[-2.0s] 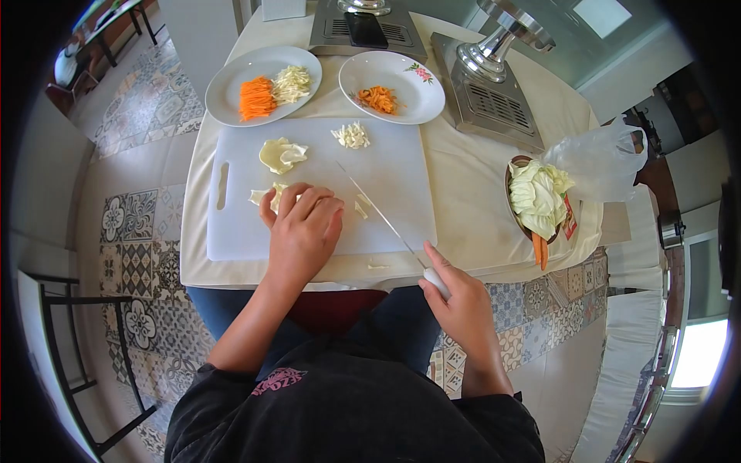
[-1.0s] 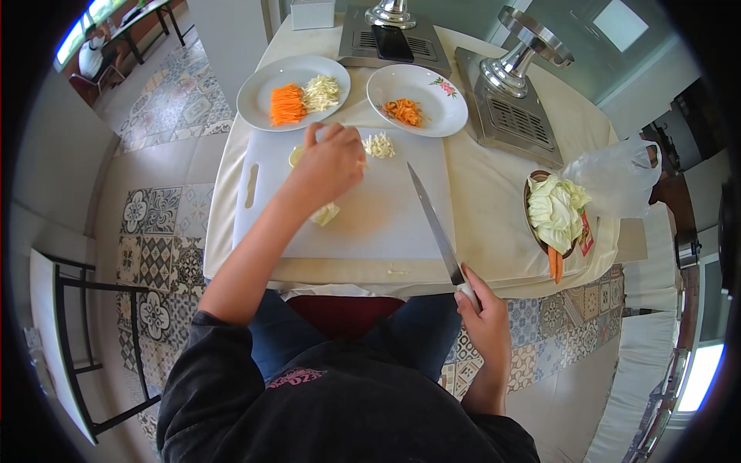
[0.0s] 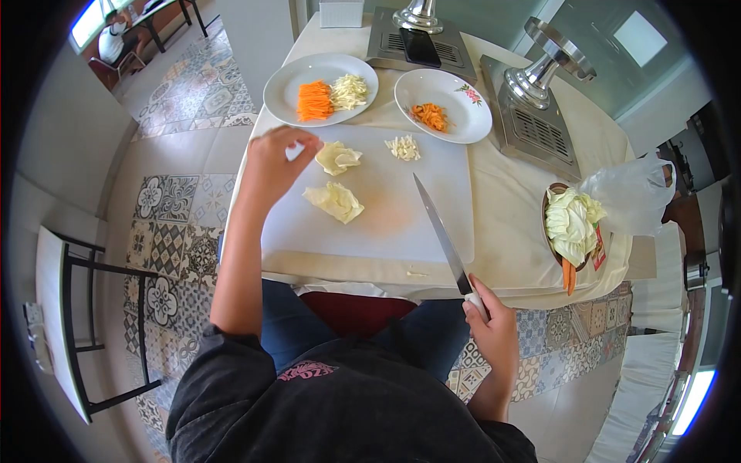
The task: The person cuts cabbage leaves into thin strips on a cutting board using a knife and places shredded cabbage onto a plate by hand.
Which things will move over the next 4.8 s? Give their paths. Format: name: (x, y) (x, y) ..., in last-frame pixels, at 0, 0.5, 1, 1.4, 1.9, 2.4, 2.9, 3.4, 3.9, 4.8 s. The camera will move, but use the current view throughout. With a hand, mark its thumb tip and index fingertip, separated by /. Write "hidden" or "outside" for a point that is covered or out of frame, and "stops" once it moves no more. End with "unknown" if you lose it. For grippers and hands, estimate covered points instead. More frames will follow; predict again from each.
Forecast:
long kitchen knife with white handle: (448, 249) (445, 245) (429, 251) (427, 251) (433, 242) (428, 259) (454, 252) (445, 253) (407, 262) (449, 259)
large pale cabbage leaf piece: (335, 201) (354, 196) (368, 192) (373, 189) (384, 190) (394, 194) (385, 201) (386, 198) (363, 182) (397, 212)
left hand: (320, 146)/(314, 142) (345, 193)/(343, 180) (360, 201)/(362, 187) (360, 203)/(359, 191) (371, 185)/(353, 187) (380, 193)/(363, 195) (373, 203)/(382, 180) (376, 186)/(370, 181) (350, 157)/(340, 170) (402, 187)/(391, 177)
right hand: (467, 306)/(472, 281) (461, 307)/(468, 280) (454, 319)/(458, 287) (451, 311)/(455, 279) (456, 304)/(460, 272) (447, 319)/(453, 280) (474, 320)/(478, 280) (467, 320)/(472, 283) (435, 320)/(435, 282) (470, 319)/(475, 282)

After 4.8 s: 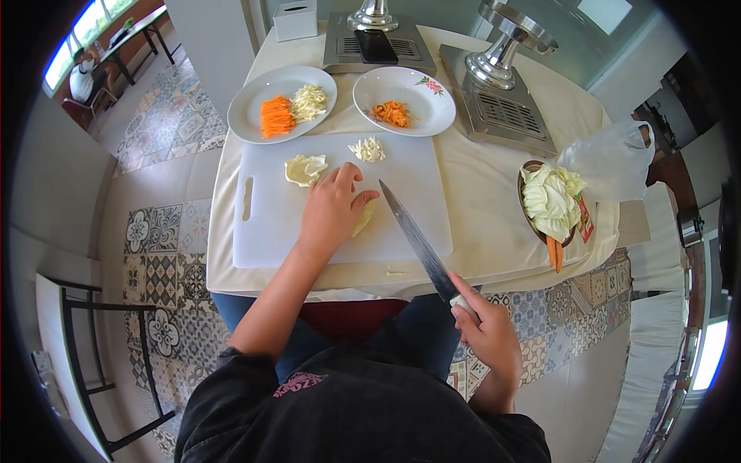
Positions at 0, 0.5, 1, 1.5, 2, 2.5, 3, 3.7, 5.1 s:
long kitchen knife with white handle: (425, 253) (421, 245) (410, 239) (407, 245) (393, 229) (401, 241) (418, 257) (409, 252) (401, 244)
left hand: (368, 189)/(356, 181) (358, 221)/(360, 201) (359, 234)/(370, 217) (358, 235)/(372, 219) (359, 236)/(371, 219) (363, 236)/(369, 218) (358, 240)/(363, 222) (359, 242)/(368, 223) (365, 237)/(367, 221)
right hand: (455, 311)/(454, 273) (452, 307)/(451, 266) (445, 295)/(439, 257) (438, 298)/(450, 277) (430, 281)/(436, 273) (446, 298)/(450, 286) (458, 309)/(466, 305) (443, 295)/(457, 293) (438, 296)/(451, 294)

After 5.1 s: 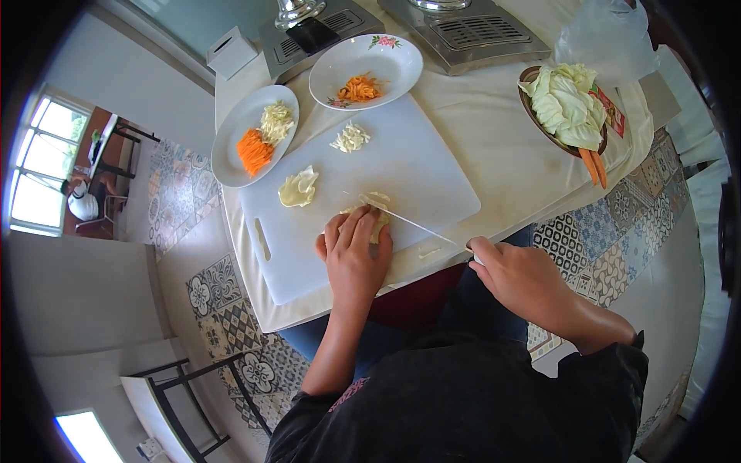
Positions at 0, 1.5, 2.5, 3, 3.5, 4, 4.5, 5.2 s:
long kitchen knife with white handle: (417, 225) (417, 226) (414, 227) (410, 225) (414, 229) (426, 221) (421, 227) (444, 219)

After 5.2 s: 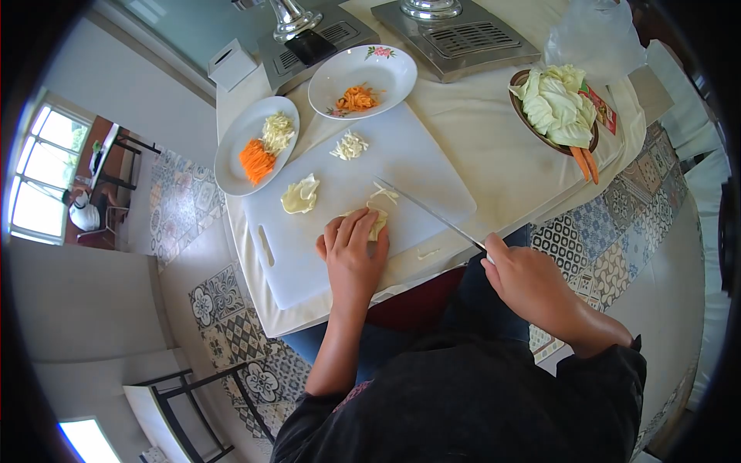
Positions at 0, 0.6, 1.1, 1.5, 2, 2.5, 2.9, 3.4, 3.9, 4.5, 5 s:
long kitchen knife with white handle: (441, 220) (418, 236) (409, 234) (414, 232) (410, 209) (413, 215) (417, 208) (408, 222) (410, 225) (395, 222) (420, 234)
left hand: (382, 233)/(373, 214) (384, 241)/(377, 225) (382, 243)/(378, 228) (368, 241)/(363, 226) (387, 244)/(382, 226) (374, 241)/(378, 220) (372, 243)/(375, 225) (371, 237)/(377, 222) (372, 237)/(378, 218) (368, 237)/(373, 219) (361, 239)/(363, 218)
right hand: (488, 262)/(500, 255) (474, 275)/(483, 265) (475, 272)/(475, 263) (479, 264)/(481, 254) (464, 239)/(473, 232) (470, 246)/(480, 237) (473, 244)/(482, 234) (475, 253)/(479, 246) (471, 265)/(474, 253) (456, 261)/(454, 251) (491, 274)/(492, 265)

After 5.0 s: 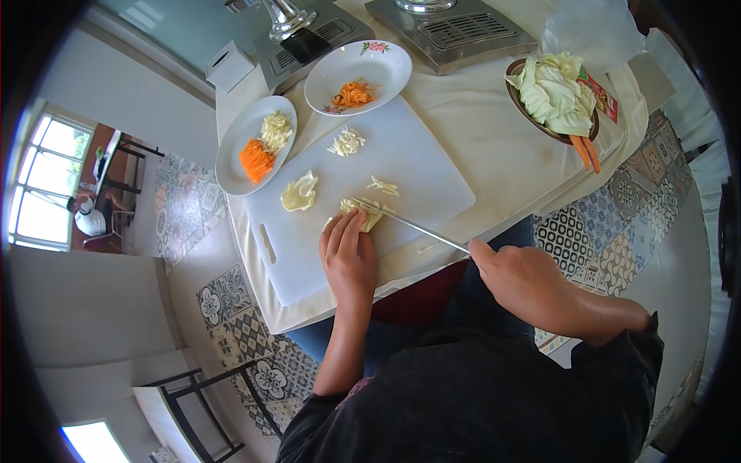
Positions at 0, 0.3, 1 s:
long kitchen knife with white handle: (418, 228) (421, 218) (401, 225)
left hand: (359, 234)/(361, 213) (367, 240)/(368, 217) (378, 241)/(374, 222)
right hand: (490, 267)/(491, 258) (485, 260)/(491, 250) (469, 259)/(478, 254)

